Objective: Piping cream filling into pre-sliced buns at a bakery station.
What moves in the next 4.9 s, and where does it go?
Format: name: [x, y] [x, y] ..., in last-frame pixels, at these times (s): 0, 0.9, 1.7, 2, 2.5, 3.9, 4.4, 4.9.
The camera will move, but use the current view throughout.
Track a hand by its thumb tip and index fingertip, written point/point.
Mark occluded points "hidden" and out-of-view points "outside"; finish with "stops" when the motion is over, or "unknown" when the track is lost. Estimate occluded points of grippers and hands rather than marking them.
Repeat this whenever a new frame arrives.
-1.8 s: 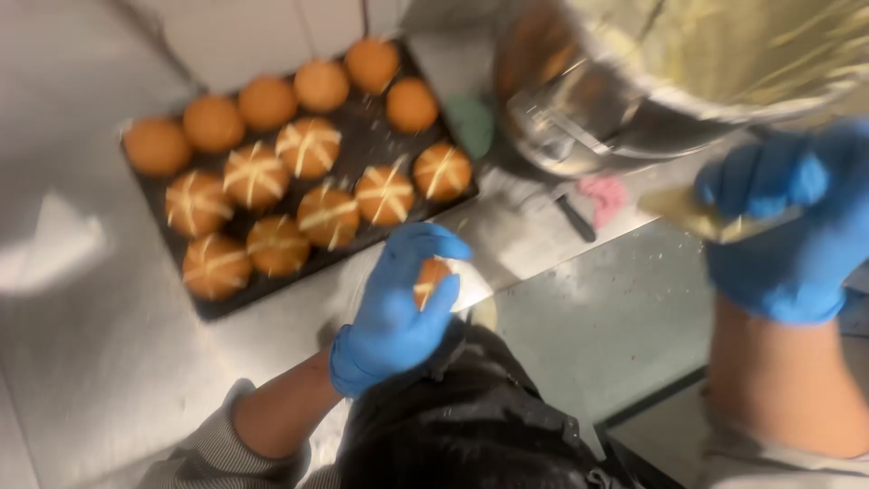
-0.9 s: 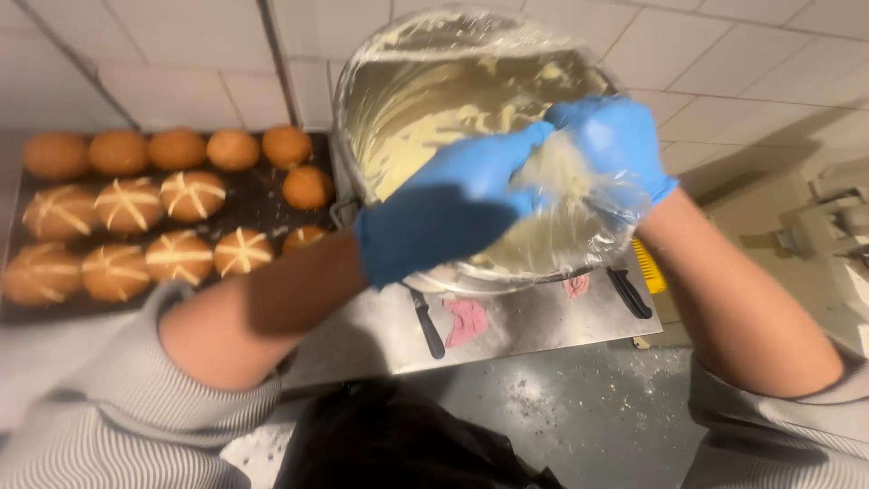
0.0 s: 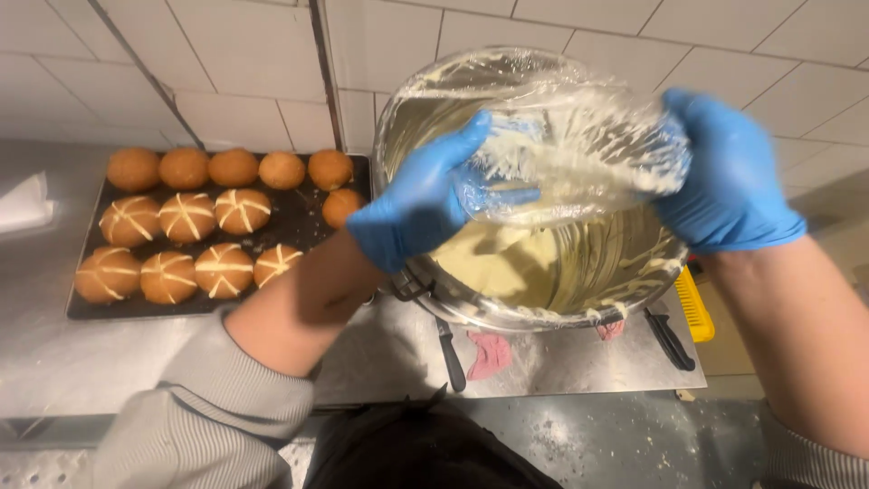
clear plastic piping bag: [570, 156] [516, 46] [573, 35] [562, 50] [534, 129] [518, 53] [507, 116] [513, 172]
left hand: [487, 115]/[533, 126] [441, 69]/[485, 25] [555, 73]/[542, 7] [538, 84]/[526, 25] [480, 110]/[482, 68] [603, 93]/[608, 84] [602, 111]/[607, 51] [523, 166]/[521, 127]
right hand: [688, 96]/[650, 98] [616, 98]/[596, 117] [549, 118]/[632, 95] [514, 122]/[533, 144] [666, 53]/[633, 85] [489, 165]/[520, 158] [489, 247]/[540, 201] [613, 132]/[600, 169]

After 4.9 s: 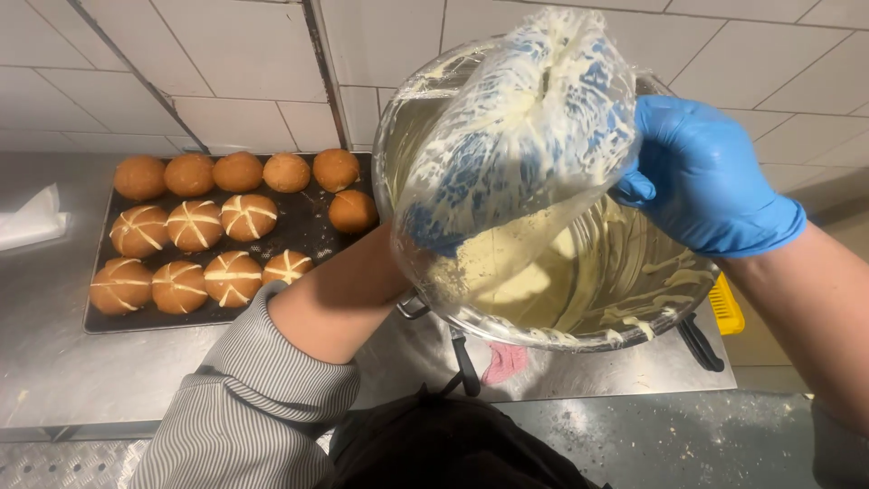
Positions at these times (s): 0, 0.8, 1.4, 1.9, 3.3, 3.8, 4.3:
clear plastic piping bag: [523, 156] [558, 170] [558, 180] [571, 209] [471, 179] [506, 153] [547, 140]
left hand: [533, 150]/[530, 110] [417, 237]/[403, 205] [405, 251]/[389, 219] [420, 255]/[405, 224] [468, 250]/[460, 213] [518, 196]/[510, 150] [581, 124]/[570, 59]
right hand: [635, 111]/[622, 150] [495, 192]/[506, 192] [537, 219]/[538, 212] [532, 241]/[527, 229] unknown

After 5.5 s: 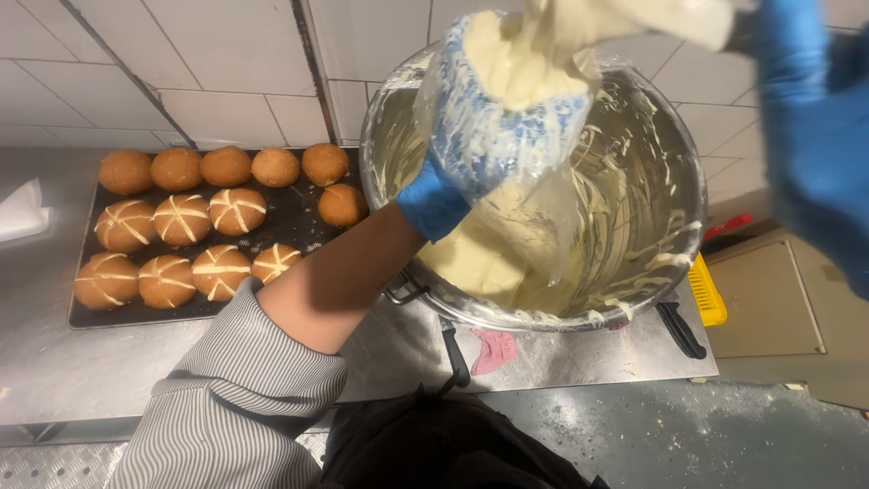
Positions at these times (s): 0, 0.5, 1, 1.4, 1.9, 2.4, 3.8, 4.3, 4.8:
clear plastic piping bag: [513, 129] [508, 111] [509, 125] [524, 129] [529, 95] [530, 73] [558, 105] [551, 125] [570, 141]
left hand: [492, 102]/[501, 62] [478, 84]/[512, 61] [439, 92]/[481, 97] [438, 81]/[494, 86] [464, 85]/[506, 86] [531, 97]/[527, 52] [523, 48]/[530, 27] [595, 116]/[601, 77] [648, 130]/[605, 58]

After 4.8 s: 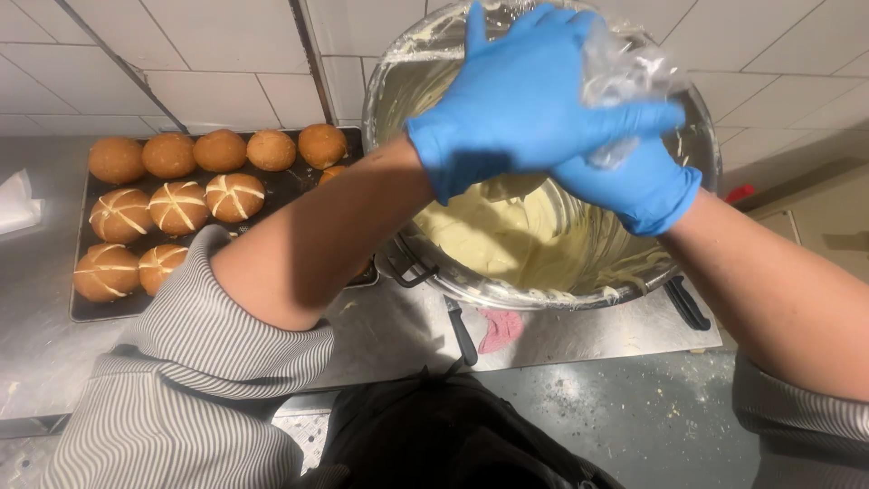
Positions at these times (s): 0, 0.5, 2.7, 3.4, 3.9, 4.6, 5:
clear plastic piping bag: [577, 136] [685, 123] [638, 416] [457, 369] [382, 337] [359, 338] [370, 341]
round sliced bun: hidden hidden [299, 353] [334, 345] [345, 346] stops
left hand: [666, 127]/[620, 41] [576, 101]/[543, 71] [218, 355]/[222, 332] [325, 378]/[311, 340] [336, 381]/[322, 341] [314, 383]/[318, 359] [315, 388]/[319, 364]
right hand: [535, 153]/[538, 126] [607, 106]/[580, 71] [664, 357]/[629, 345] [500, 354]/[473, 345] [391, 318]/[394, 315] [369, 316]/[360, 330] [379, 319]/[368, 327]

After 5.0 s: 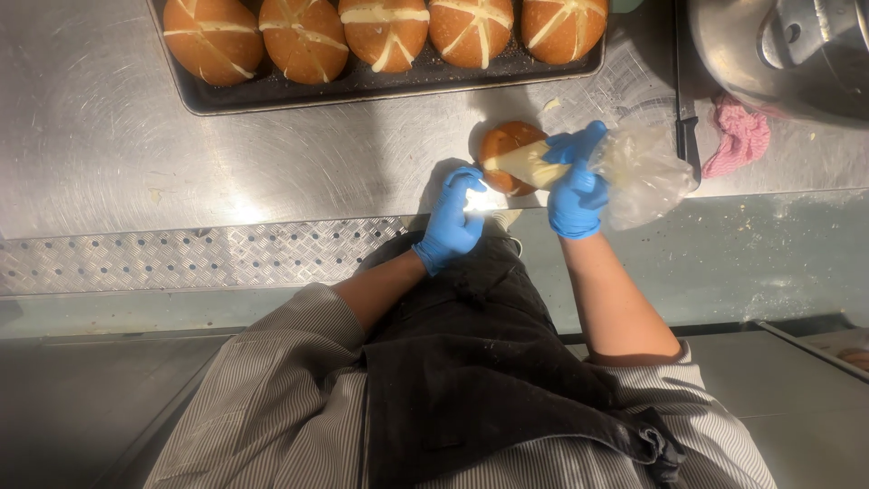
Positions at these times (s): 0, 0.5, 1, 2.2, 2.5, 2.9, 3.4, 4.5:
clear plastic piping bag: [570, 166] [586, 175] [579, 177] [631, 193] [622, 193] [585, 184] [632, 189] [634, 225]
round sliced bun: [512, 158] [514, 164] [519, 169] [525, 182] [527, 178] [524, 179] [533, 182] [464, 23]
left hand: [474, 209]/[478, 182] [469, 181]/[494, 155] [472, 204]/[495, 179] [475, 192]/[506, 173] [486, 195]/[510, 169] [482, 202]/[497, 170] [515, 221]/[510, 214] [422, 36]/[446, 9]
right hand: [590, 137]/[565, 145] [602, 149]/[577, 162] [608, 149]/[579, 160] [694, 174]/[666, 168] [656, 172]/[635, 177] [604, 166]/[574, 174] [674, 157]/[654, 172] [690, 201]/[668, 215]

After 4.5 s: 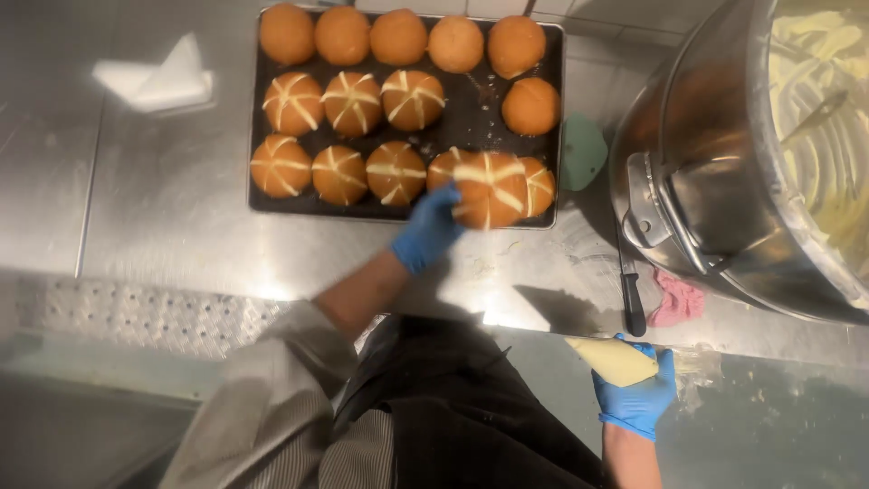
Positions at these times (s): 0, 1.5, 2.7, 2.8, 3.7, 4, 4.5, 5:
clear plastic piping bag: [622, 361] [613, 353] [614, 291] [612, 290] [652, 289] stops
round sliced bun: [489, 190] [485, 94] stops
round sliced bun: [531, 106] [547, 131] [522, 284] [524, 284] [550, 276] [556, 283] [553, 289] [549, 275]
left hand: [459, 195]/[477, 180] [518, 155]/[555, 112] [513, 311]/[508, 275] [519, 317]/[511, 280] [544, 267]/[524, 246] [545, 264]/[535, 248] [542, 276]/[534, 255] [524, 272]/[518, 248]
right hand: [669, 347]/[649, 355] [660, 371]/[636, 355] [650, 270]/[625, 271] [650, 269]/[624, 269] [578, 259]/[566, 245] [603, 260]/[570, 248] [606, 255]/[572, 238] [609, 256]/[578, 240]

